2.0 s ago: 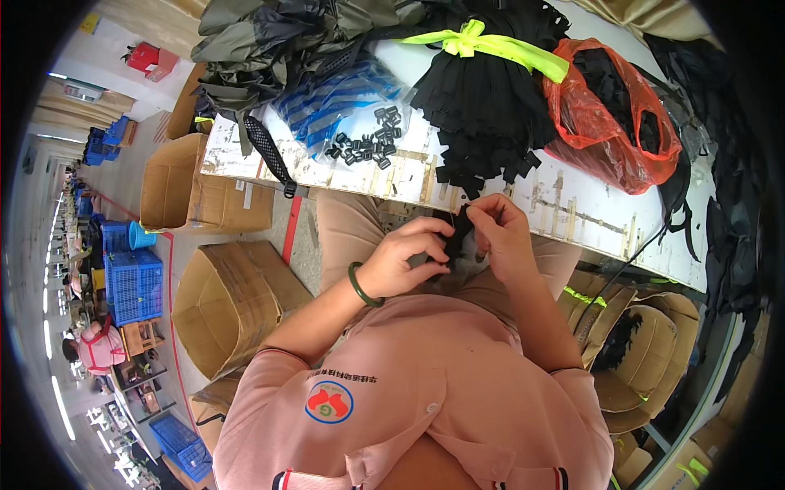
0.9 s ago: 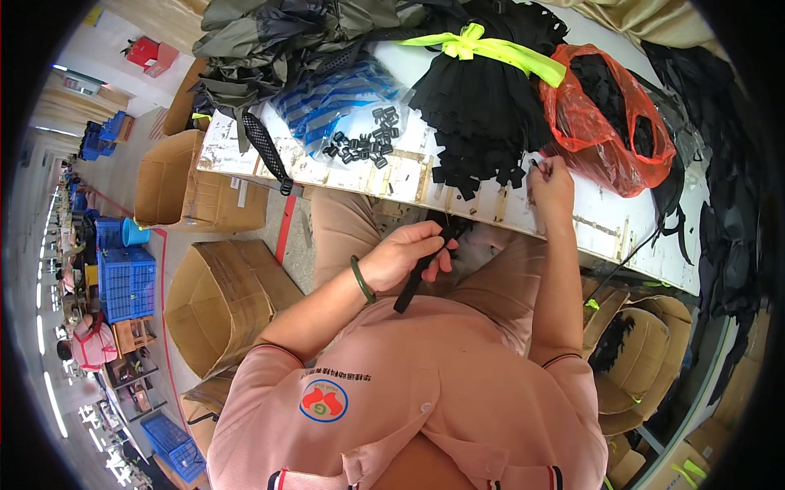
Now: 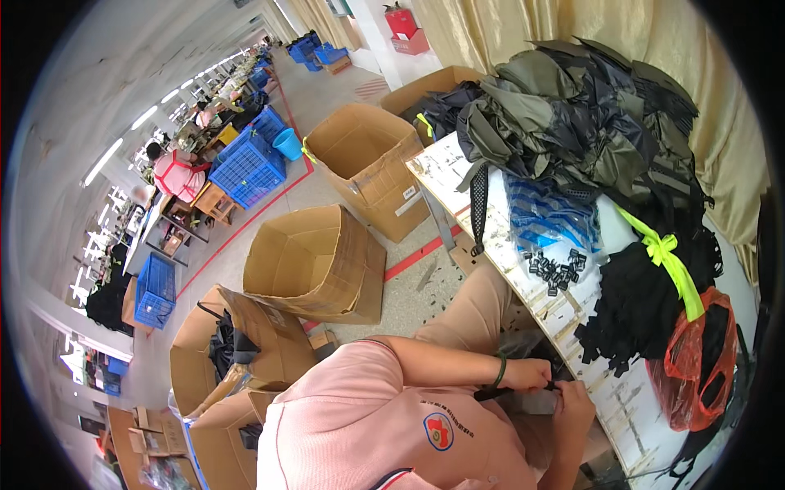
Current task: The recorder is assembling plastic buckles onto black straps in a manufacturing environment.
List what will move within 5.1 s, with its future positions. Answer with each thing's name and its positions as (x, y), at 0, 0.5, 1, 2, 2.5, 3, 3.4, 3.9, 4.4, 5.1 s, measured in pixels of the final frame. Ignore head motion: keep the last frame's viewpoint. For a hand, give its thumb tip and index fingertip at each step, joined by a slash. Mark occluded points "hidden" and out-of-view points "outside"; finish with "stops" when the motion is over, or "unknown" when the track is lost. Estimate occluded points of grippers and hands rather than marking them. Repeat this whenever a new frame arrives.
black webbing strap: (497, 392) (496, 384) (515, 376) (558, 354) (555, 356) (531, 377) (551, 370) (542, 378) (555, 371) (575, 388)
black plastic loop buckle: (553, 386) (556, 376) (562, 373) (575, 367) (576, 368) (576, 372) hidden hidden hidden hidden
left hand: (545, 387)/(548, 385) (548, 378)/(552, 375) (570, 357)/(575, 352) (560, 355)/(567, 349) (560, 357)/(567, 351) (558, 375)/(562, 375) (553, 381)/(552, 375) (565, 366)/(574, 364) (555, 366)/(558, 361) (548, 388)/(552, 390)
right hand: (563, 395)/(562, 386) (563, 386)/(563, 373) (600, 369)/(599, 360) (565, 371)/(573, 362) (567, 369)/(574, 362) (581, 379)/(579, 379) (567, 384)/(573, 378) (568, 378)/(569, 377) (572, 376)/(573, 375) (608, 389)/(600, 395)

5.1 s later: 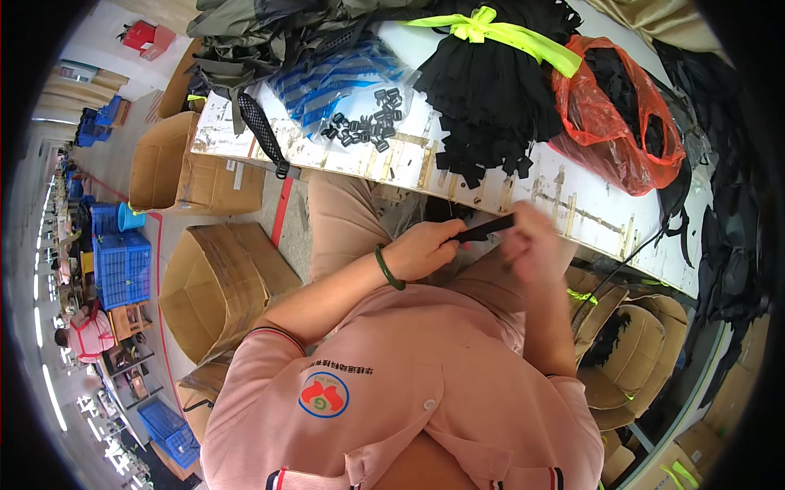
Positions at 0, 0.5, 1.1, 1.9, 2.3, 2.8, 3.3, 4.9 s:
black webbing strap: (483, 229) (443, 233) hidden hidden hidden hidden hidden hidden
black webbing strap: hidden hidden (508, 196) (439, 210) (455, 229) (452, 226) (440, 237) (444, 251)
black plastic slider buckle: hidden hidden hidden hidden (449, 177) (449, 194) (442, 207) hidden
left hand: (455, 247)/(463, 245) (463, 244)/(466, 225) (442, 255)/(438, 250) (388, 133)/(389, 131) (445, 187)/(455, 177) (440, 204)/(445, 197) (429, 201)/(436, 206) (438, 250)/(444, 241)
right hand: (523, 207)/(518, 218) (532, 146)/(540, 156) (572, 133)/(563, 137) (442, 215)/(444, 212) (457, 198)/(461, 203) (459, 199)/(462, 207) (448, 229)/(452, 221) (475, 209)/(477, 209)

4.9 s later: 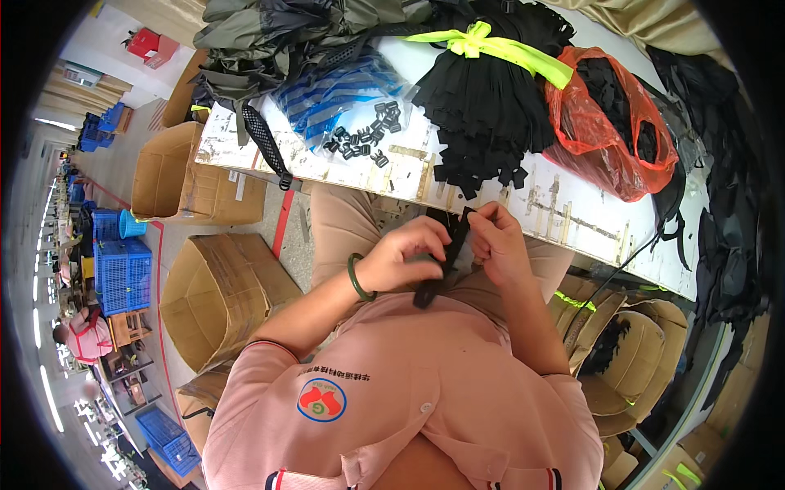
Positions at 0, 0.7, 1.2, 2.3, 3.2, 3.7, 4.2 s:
black webbing strap: (444, 260) (408, 275) (396, 286) (443, 225) (442, 241) (442, 248) (472, 233)
black plastic loop buckle: hidden (534, 184) (456, 237) (455, 229) hidden hidden hidden
left hand: (438, 258)/(445, 250) (450, 239)/(450, 243) (448, 245)/(448, 246) (446, 226)/(449, 219) (457, 300)/(462, 289) (462, 228)/(463, 228) (462, 240)/(458, 234)
right hand: (475, 219)/(477, 219) (520, 189)/(534, 189) (477, 246)/(468, 235) (454, 239)/(456, 231) (471, 279)/(472, 267) (470, 238)/(476, 240) (484, 235)/(487, 238)

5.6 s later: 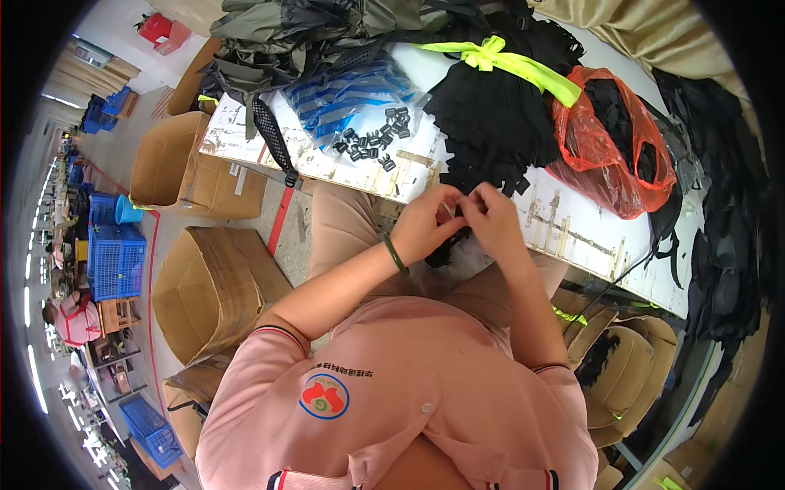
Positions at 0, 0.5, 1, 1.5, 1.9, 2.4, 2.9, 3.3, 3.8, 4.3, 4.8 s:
black webbing strap: (446, 245) (466, 229) (470, 215) hidden hidden hidden hidden hidden hidden hidden hidden
black webbing strap: hidden hidden hidden (492, 242) (480, 242) (476, 254) (456, 249) (453, 249) (450, 250) (440, 252) (441, 234)
black plastic slider buckle: hidden hidden hidden hidden hidden (447, 190) (449, 203) (448, 208) (450, 213) (443, 230) (433, 208)
left hand: (464, 222)/(459, 197) (463, 237)/(460, 225) (461, 234)/(459, 222) (441, 277)/(447, 273) (388, 168)/(390, 165) (441, 195)/(441, 194) (443, 214)/(444, 215) (443, 217)/(443, 215) (443, 223)/(444, 221) (437, 221)/(443, 227) (425, 213)/(420, 209)
right hand: (469, 198)/(479, 205) (469, 207)/(461, 209) (469, 215)/(463, 211) (564, 176)/(558, 173) (488, 222)/(495, 225) (474, 217)/(473, 213) (458, 231)/(463, 236) (457, 232)/(462, 238) (455, 231)/(458, 232) (452, 240)/(458, 233) (459, 241)/(465, 243)

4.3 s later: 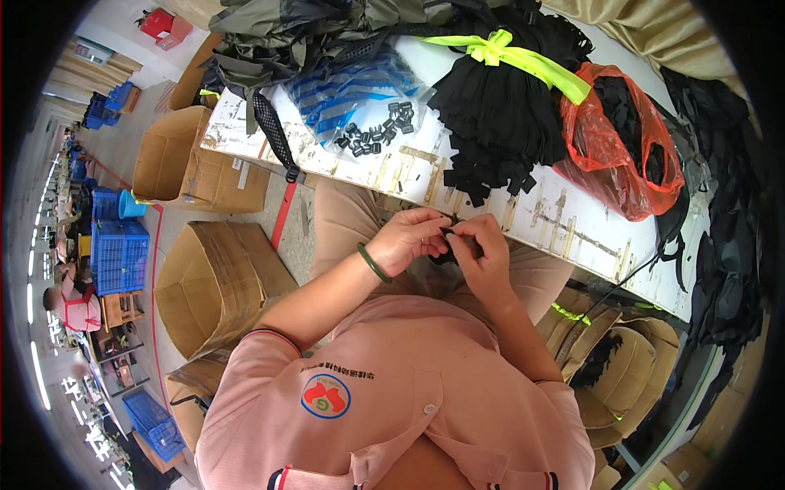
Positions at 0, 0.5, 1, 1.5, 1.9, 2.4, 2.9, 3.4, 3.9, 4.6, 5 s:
black webbing strap: (444, 251) (445, 233) (453, 258) (456, 247) (448, 264) (406, 282) (401, 287) (400, 290) (397, 291) (441, 226) (455, 225)
black plastic slider buckle: (448, 229) (437, 206) (450, 221) hidden hidden hidden hidden hidden hidden hidden hidden
black plastic loop buckle: hidden hidden hidden hidden hidden (535, 182) (468, 234) (461, 237) (450, 245) hidden hidden
left hand: (441, 219)/(447, 226) (429, 211)/(424, 207) (445, 238)/(442, 230) (449, 274)/(451, 266) (446, 232)/(465, 241) (459, 242)/(461, 248) (455, 244)/(452, 248) (452, 246)/(451, 249) (448, 245)/(453, 245) (447, 228)/(451, 220) (458, 228)/(459, 219)
right hand: (456, 239)/(462, 233) (463, 241)/(470, 243) (461, 230)/(461, 235) (482, 220)/(480, 220) (473, 226)/(474, 221) (532, 187)/(544, 185) (487, 244)/(481, 234) (480, 249)/(471, 237) (464, 252)/(460, 242) (459, 239)/(462, 227) (470, 229)/(467, 226)

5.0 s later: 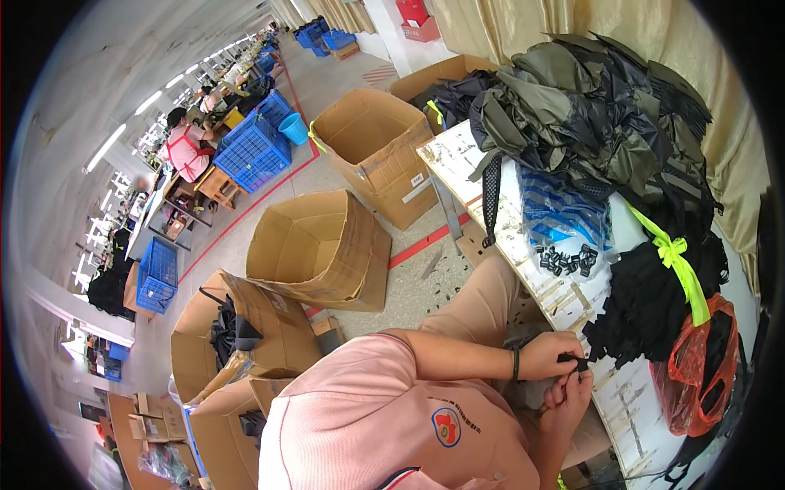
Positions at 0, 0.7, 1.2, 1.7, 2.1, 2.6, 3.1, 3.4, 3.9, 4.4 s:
black webbing strap: (573, 361) (547, 398) (567, 373) (534, 385) (537, 399) (540, 379) (538, 385) (573, 393) (544, 372) hidden
left hand: (573, 365)/(578, 359) (538, 401)/(543, 396) (567, 382)/(560, 379) (570, 374)/(578, 376) (569, 384)/(570, 376) (566, 375)/(572, 365) (563, 385)/(555, 381) (566, 399)/(567, 396) (542, 387)/(559, 370) (565, 380)/(568, 379)
right hand: (581, 370)/(579, 367) (554, 396)/(563, 396) (572, 383)/(573, 382) (574, 384)/(575, 384) (581, 379)/(581, 382) (584, 384)/(584, 386) (587, 384)/(588, 388) (581, 394)/(583, 399) (606, 380)/(613, 380) (631, 353)/(628, 359)

